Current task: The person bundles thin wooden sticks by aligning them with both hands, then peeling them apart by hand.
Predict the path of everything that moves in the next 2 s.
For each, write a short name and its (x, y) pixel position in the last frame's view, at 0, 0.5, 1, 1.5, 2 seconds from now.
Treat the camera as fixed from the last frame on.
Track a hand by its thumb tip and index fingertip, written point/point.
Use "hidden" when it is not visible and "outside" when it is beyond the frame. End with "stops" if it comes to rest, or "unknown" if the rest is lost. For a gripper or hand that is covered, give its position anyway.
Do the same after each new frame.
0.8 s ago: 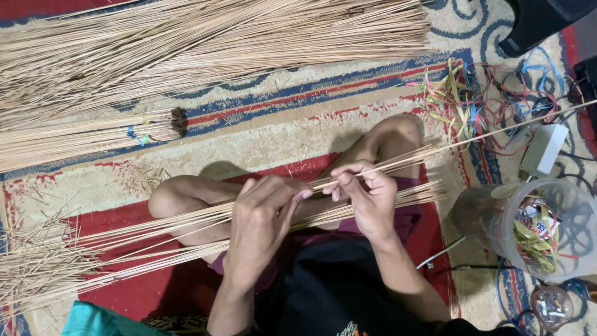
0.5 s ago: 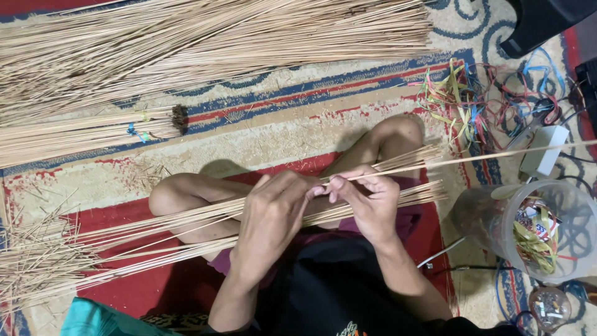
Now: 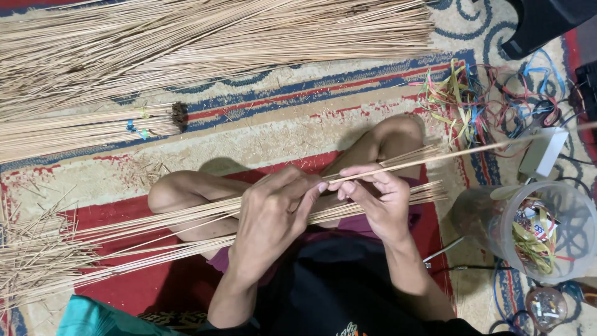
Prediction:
left hand: (322, 189)/(326, 188) (332, 198)/(329, 198) (327, 196)/(325, 188) stops
right hand: (342, 183)/(342, 173) (357, 173)/(357, 174) (357, 189)/(347, 186) (355, 185)/(348, 187) (354, 181)/(346, 179)

